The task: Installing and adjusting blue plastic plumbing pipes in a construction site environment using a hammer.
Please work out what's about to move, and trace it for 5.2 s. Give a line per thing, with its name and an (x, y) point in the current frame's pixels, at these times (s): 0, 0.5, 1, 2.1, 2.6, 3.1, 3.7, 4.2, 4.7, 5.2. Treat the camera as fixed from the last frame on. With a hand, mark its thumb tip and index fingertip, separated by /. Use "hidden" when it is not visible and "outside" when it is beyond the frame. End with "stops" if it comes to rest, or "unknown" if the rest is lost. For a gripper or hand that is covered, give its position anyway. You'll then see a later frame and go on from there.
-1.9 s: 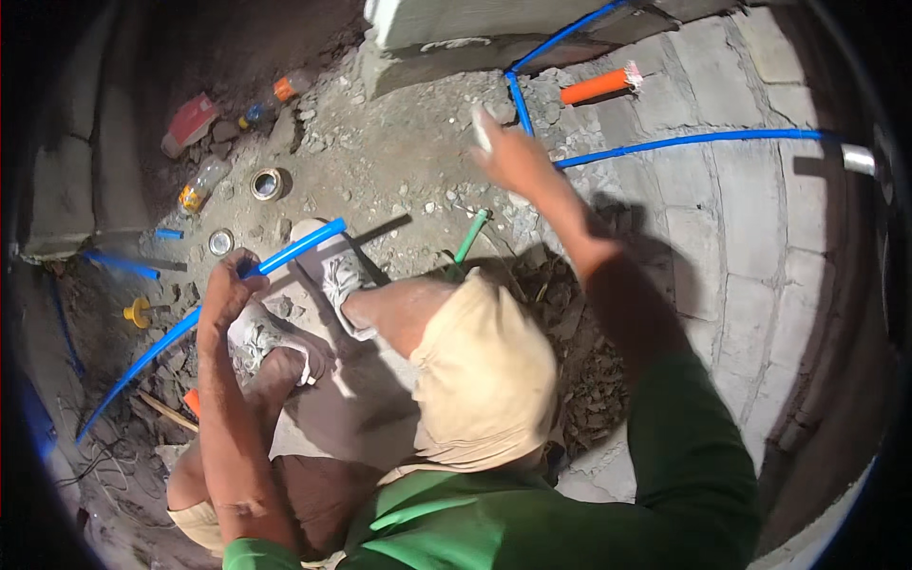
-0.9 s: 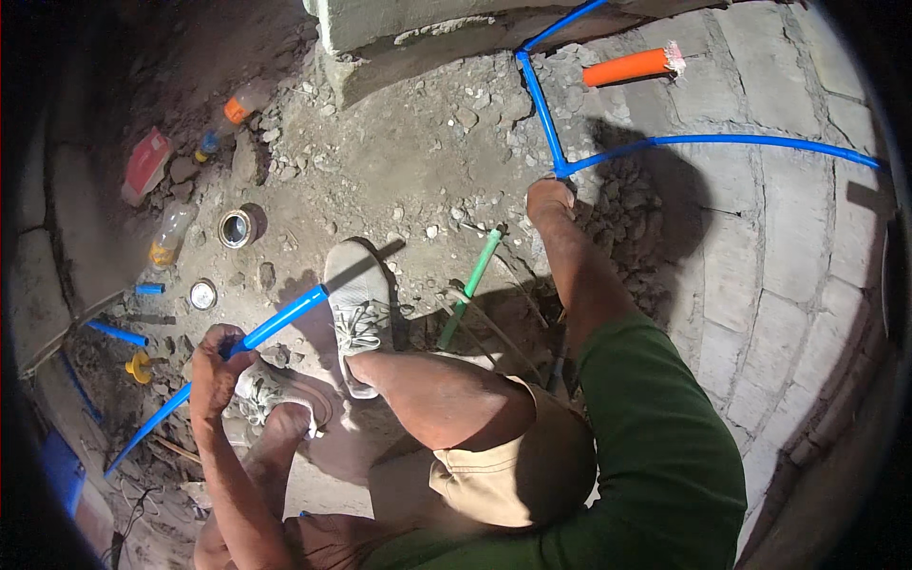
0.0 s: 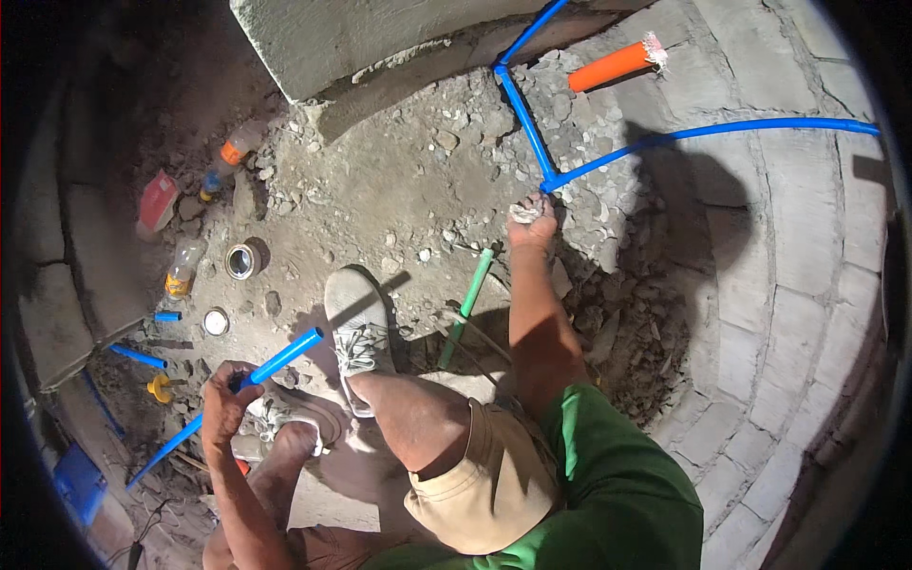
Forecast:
long blue plastic pipe: (217, 408) (223, 415) (224, 420) (218, 399) (219, 397) (222, 387) (211, 391) (217, 387) (222, 390) (247, 351)
white rag: (524, 214) (512, 197) (506, 229) hidden (538, 195) (553, 200) (428, 192) (218, 209) (218, 261) (231, 250)
left hand: (259, 392)/(251, 376) (274, 399)/(265, 385) (280, 403)/(271, 391) (270, 381)/(260, 367) (270, 379)/(259, 367) (274, 370)/(263, 355) (268, 367)/(257, 352) (273, 359)/(263, 346) (282, 363)/(271, 350) (314, 309)/(305, 293)
right hand: (546, 194)/(539, 196) (538, 187)/(529, 180) (513, 210)/(515, 203) (536, 226)/(538, 212) (521, 212)/(550, 188) (554, 203)/(572, 188) (424, 196)/(448, 189) (233, 223)/(235, 208) (230, 254)/(230, 242) (329, 218)/(354, 216)

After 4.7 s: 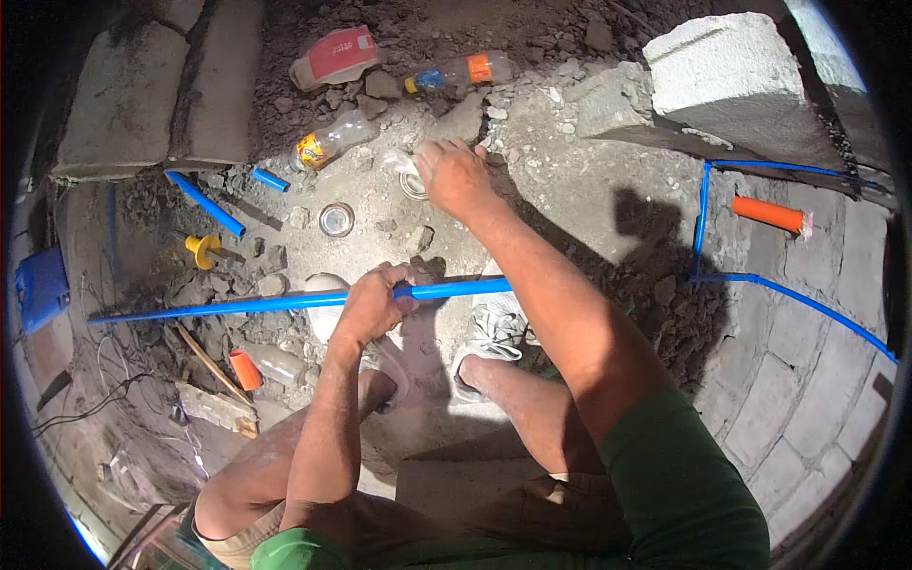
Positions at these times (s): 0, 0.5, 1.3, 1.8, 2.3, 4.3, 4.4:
long blue plastic pipe: (316, 299) (384, 276) (450, 277) (432, 283) (426, 304) (470, 281) (471, 281)
green hacksaw: (597, 338) (597, 338) (597, 338) (566, 347) hidden (595, 393) (595, 393)
left hand: (413, 308)/(407, 287) (488, 275)/(486, 253) (474, 292)/(448, 282) (485, 298)/(462, 281) (499, 314)/(477, 299) (496, 289)/(470, 281) (496, 288)/(470, 281)
right hand: (420, 164)/(424, 151) (595, 215)/(602, 225) (669, 258)/(656, 263) (591, 313)/(599, 305) (657, 346)/(660, 346) (694, 270)/(682, 268) (695, 270)/(682, 268)

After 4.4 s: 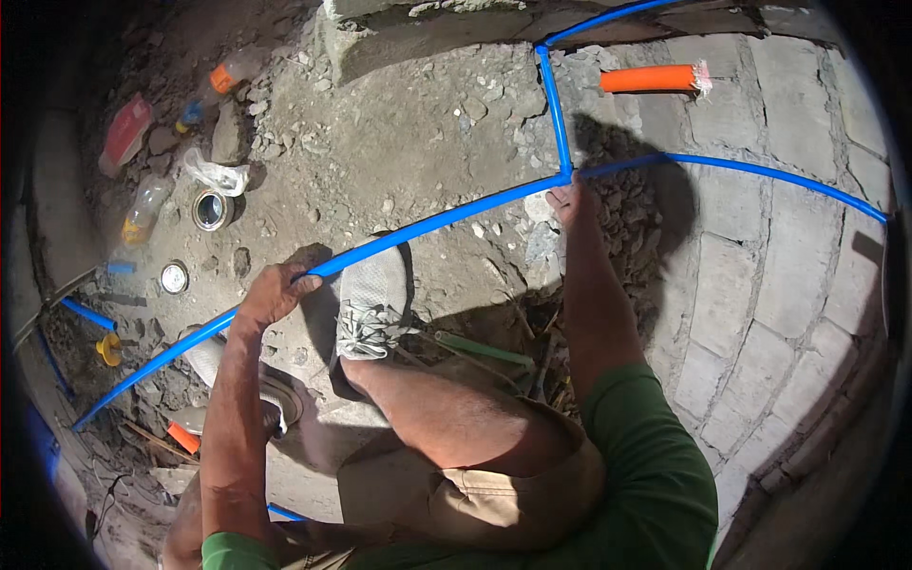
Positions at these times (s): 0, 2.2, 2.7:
long blue plastic pipe: (306, 279) (221, 320) (202, 342)
left hand: (319, 281)/(303, 280) (327, 271)/(307, 248) (273, 342)/(269, 342)
right hand: (577, 168)/(564, 171) (719, 322)/(709, 324) (759, 468)/(751, 461)

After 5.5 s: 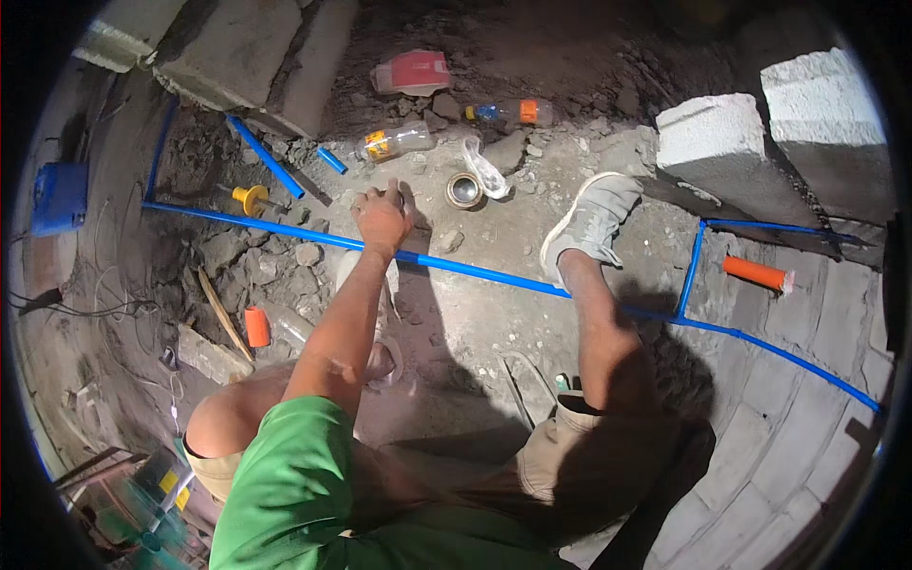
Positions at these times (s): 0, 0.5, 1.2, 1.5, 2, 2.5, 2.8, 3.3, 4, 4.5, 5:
round metal can lid: (416, 200) (464, 188) (452, 189) (442, 186) (460, 192) (469, 193) (466, 193) (462, 192) (464, 192) (449, 188) (446, 196)
left hand: (405, 204)/(395, 183) (473, 201)/(458, 178) (450, 171)/(442, 184) (449, 183)/(433, 195) (465, 209)/(428, 174) (471, 214)/(461, 175) (462, 216)/(464, 186) (458, 213)/(464, 180) (464, 209)/(451, 171) (451, 200)/(439, 171) (439, 204)/(430, 181)
right hand: (705, 435)/(689, 423) (697, 430)/(686, 421) (698, 427)/(684, 419) (693, 429)/(681, 421) stops

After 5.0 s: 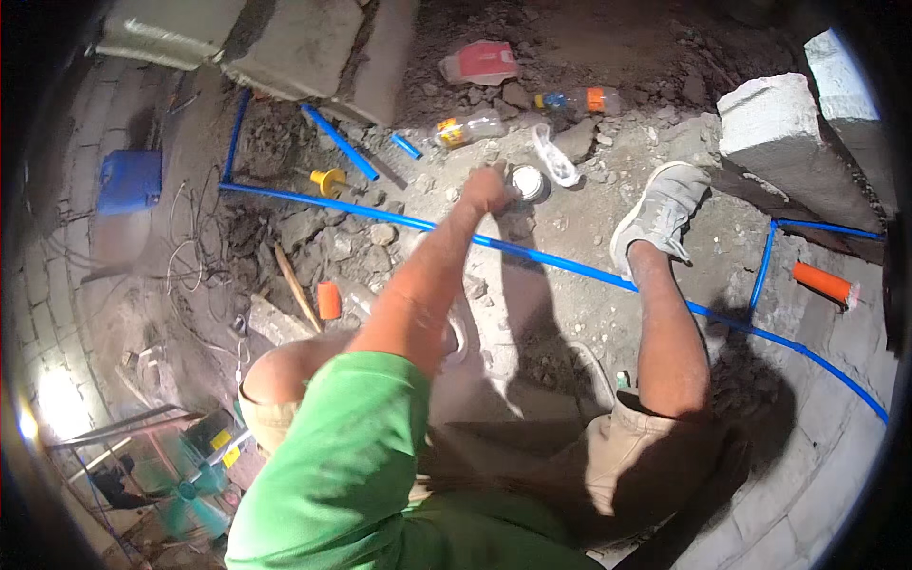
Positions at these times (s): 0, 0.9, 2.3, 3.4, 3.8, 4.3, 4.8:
small clear bottle: (367, 301) (367, 301) (367, 301) (360, 332) hidden hidden hidden
left hand: (522, 189)/(513, 167) (356, 219)/(338, 204) (305, 220)/(287, 213) (337, 318)/(329, 289) (395, 228)/(364, 210) (401, 252)/(395, 242) (418, 249)/(414, 241)
right hand: (742, 443)/(731, 435) (765, 438)/(767, 426) (763, 432)/(754, 429) (766, 431)/(753, 429) (767, 430)/(762, 419) stops

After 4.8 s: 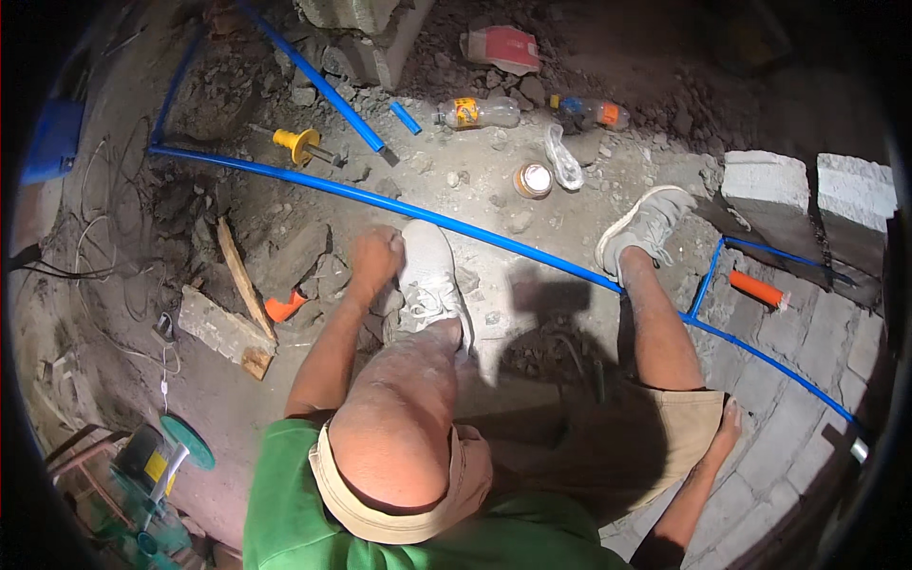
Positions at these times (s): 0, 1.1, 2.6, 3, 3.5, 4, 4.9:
left hand: (397, 237)/(391, 228) (459, 189)/(455, 160) (363, 222)/(365, 186) (277, 274)/(286, 260) (299, 297)/(310, 264) (271, 320)/(285, 280) (370, 337)/(339, 249)
right hand: (734, 405)/(725, 398) (737, 403)/(729, 396) (693, 453)/(697, 444) (668, 497)/(670, 488) (661, 501)/(664, 493) (648, 449)/(651, 442) (571, 443)/(576, 439)

